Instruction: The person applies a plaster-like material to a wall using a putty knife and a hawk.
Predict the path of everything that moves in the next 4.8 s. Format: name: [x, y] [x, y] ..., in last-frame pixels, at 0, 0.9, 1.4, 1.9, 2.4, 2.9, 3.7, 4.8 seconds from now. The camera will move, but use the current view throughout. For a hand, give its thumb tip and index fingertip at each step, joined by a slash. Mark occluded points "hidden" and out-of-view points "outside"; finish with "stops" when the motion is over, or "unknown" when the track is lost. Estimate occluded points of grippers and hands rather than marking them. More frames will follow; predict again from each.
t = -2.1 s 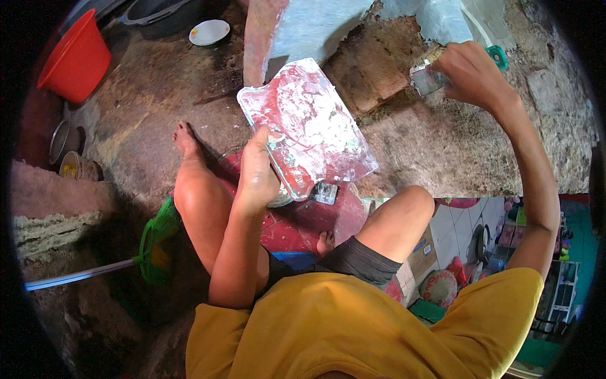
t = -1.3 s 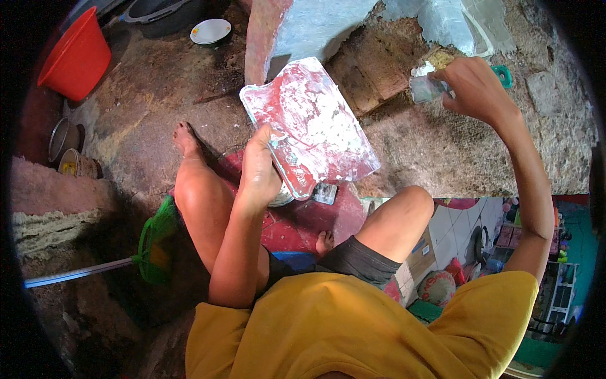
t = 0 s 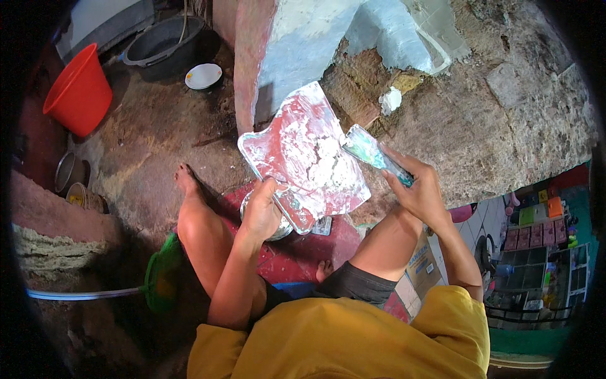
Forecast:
red plaster-smeared dustpan hawk: [305, 157] [286, 162] stops
teal-handled putty knife: [378, 156] [406, 136] [411, 116] [410, 112] [428, 111] [406, 112] stops
left hand: [280, 185]/[287, 165] [262, 169]/[273, 158] [263, 168]/[277, 158] [265, 169]/[279, 158] [268, 171]/[281, 158] [264, 168]/[281, 158] [267, 168]/[281, 159] [270, 170]/[282, 158]
right hand: [388, 174]/[386, 148] [413, 139]/[418, 152] [416, 115]/[428, 116] [413, 111]/[425, 111] [429, 109]/[440, 108] [410, 109]/[418, 108] [414, 110]/[423, 108] [408, 110]/[421, 108]

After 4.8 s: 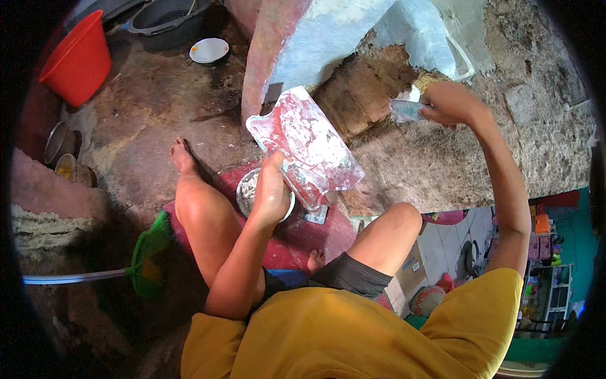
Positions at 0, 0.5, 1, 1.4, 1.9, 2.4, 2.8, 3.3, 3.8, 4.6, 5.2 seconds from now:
red plaster-smeared dustpan hawk: [304, 147] [330, 155] [321, 165] [321, 172] [311, 153] [319, 151] [316, 151] [315, 150] [314, 152] stops
teal-handled putty knife: [422, 112] [411, 138] [401, 165] [385, 154] [414, 136] [426, 109] [436, 105] [427, 102] [430, 101] [440, 117] [430, 118]
left hand: [285, 151]/[297, 140] [284, 154]/[303, 143] [275, 165]/[295, 154] [275, 169]/[293, 157] [266, 156]/[286, 139] [272, 156]/[295, 140] stops
right hand: [425, 111]/[437, 110] [413, 131]/[412, 148] [402, 160]/[419, 172] [383, 152]/[385, 163] [428, 146]/[416, 127] [432, 112]/[424, 107] [447, 104]/[429, 95] [435, 101]/[423, 97] [440, 103]/[425, 92] [448, 124]/[432, 104] [445, 129]/[435, 106]

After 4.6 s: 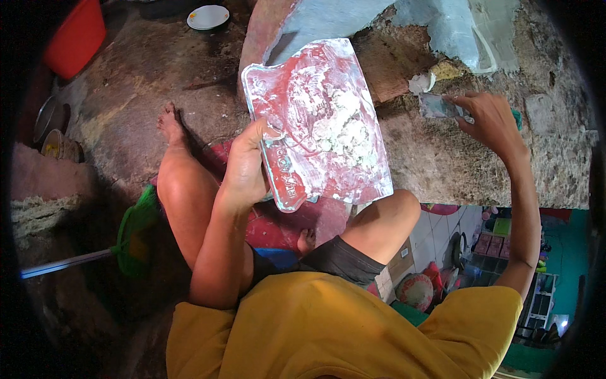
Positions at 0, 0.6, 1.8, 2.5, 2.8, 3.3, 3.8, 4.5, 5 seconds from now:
red plaster-smeared dustpan hawk: [321, 128] [319, 128] [308, 126] [313, 129] [325, 142] [297, 117] [303, 124] [301, 152] [287, 147]
teal-handled putty knife: [458, 109] [449, 108] [431, 121] [423, 134] [376, 141] [387, 204] [362, 208] [372, 200] [359, 190]
right hand: [466, 117]/[452, 94] [463, 122]/[456, 97] [428, 136]/[438, 116] [415, 150]/[425, 128] [388, 164]/[383, 142] [398, 208]/[392, 192] [370, 213]/[368, 194] [389, 216]/[381, 195] [376, 211]/[351, 190]

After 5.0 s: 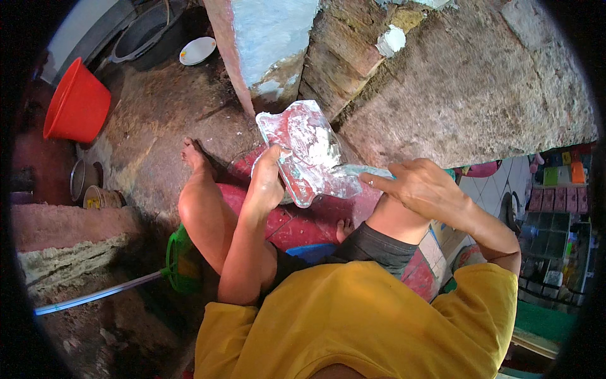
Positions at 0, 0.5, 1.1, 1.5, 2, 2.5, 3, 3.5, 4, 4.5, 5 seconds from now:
red plaster-smeared dustpan hawk: [305, 153] [289, 126] [308, 134] [299, 126] [310, 123] [330, 144] [320, 145] [318, 144] [311, 141] stops
teal-handled putty knife: [377, 173] [405, 128] [377, 137] [397, 151] [402, 176] [400, 151] [403, 169] [420, 165] [416, 78] [410, 78] [402, 79]
left hand: [282, 146]/[294, 140] [254, 131]/[272, 121] [262, 139]/[279, 124] [257, 141]/[272, 121] [281, 152]/[293, 133] [293, 149]/[307, 136] [284, 141]/[304, 131] [278, 136]/[298, 128] stops
right hand: [401, 190]/[368, 176] [411, 145]/[405, 125] [390, 152]/[381, 140] [418, 164]/[410, 152] [413, 181]/[404, 158] [411, 171]/[407, 149] [433, 189]/[410, 167] [439, 169]/[422, 159] [422, 102]/[422, 82] [416, 98]/[416, 77] [407, 100]/[405, 79]

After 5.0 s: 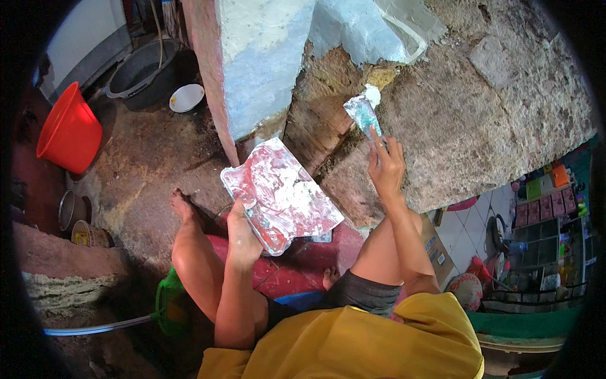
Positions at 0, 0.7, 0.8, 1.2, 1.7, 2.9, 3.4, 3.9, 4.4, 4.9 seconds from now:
red plaster-smeared dustpan hawk: [280, 195] [280, 195] [279, 195] [280, 193] [285, 192] [282, 187] [282, 187] [282, 188] [294, 197] [281, 187]
teal-handled putty knife: [370, 127] [367, 129] [367, 130] [362, 171] [366, 199] [390, 127] [385, 122] [384, 133] [343, 186] [395, 153]
right hand: [376, 147]/[373, 128] [372, 149]/[370, 131] [372, 150]/[370, 132] [366, 191]/[364, 171] [383, 212]/[366, 199] [396, 149]/[392, 127] [390, 146]/[388, 122] [387, 155]/[387, 135] [365, 204]/[351, 190] [403, 176]/[393, 154]

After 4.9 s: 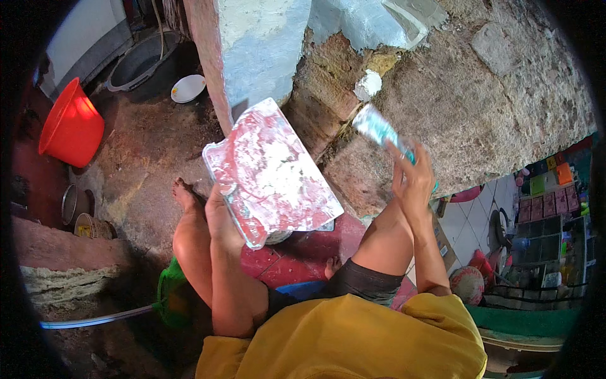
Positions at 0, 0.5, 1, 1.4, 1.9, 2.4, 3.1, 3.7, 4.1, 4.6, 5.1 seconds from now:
teal-handled putty knife: [391, 141] [378, 110] [361, 108] [374, 110] [373, 108] [374, 108] [360, 107] [380, 108] [381, 111] [378, 115] [358, 126]
right hand: [400, 165]/[389, 142] [382, 140]/[380, 112] [364, 131]/[360, 109] [373, 136]/[373, 111] [375, 133]/[375, 108] [375, 133]/[377, 109] [372, 133]/[369, 111] [378, 131]/[379, 110] [380, 134]/[382, 113] [378, 134]/[380, 116] [364, 145]/[364, 125]

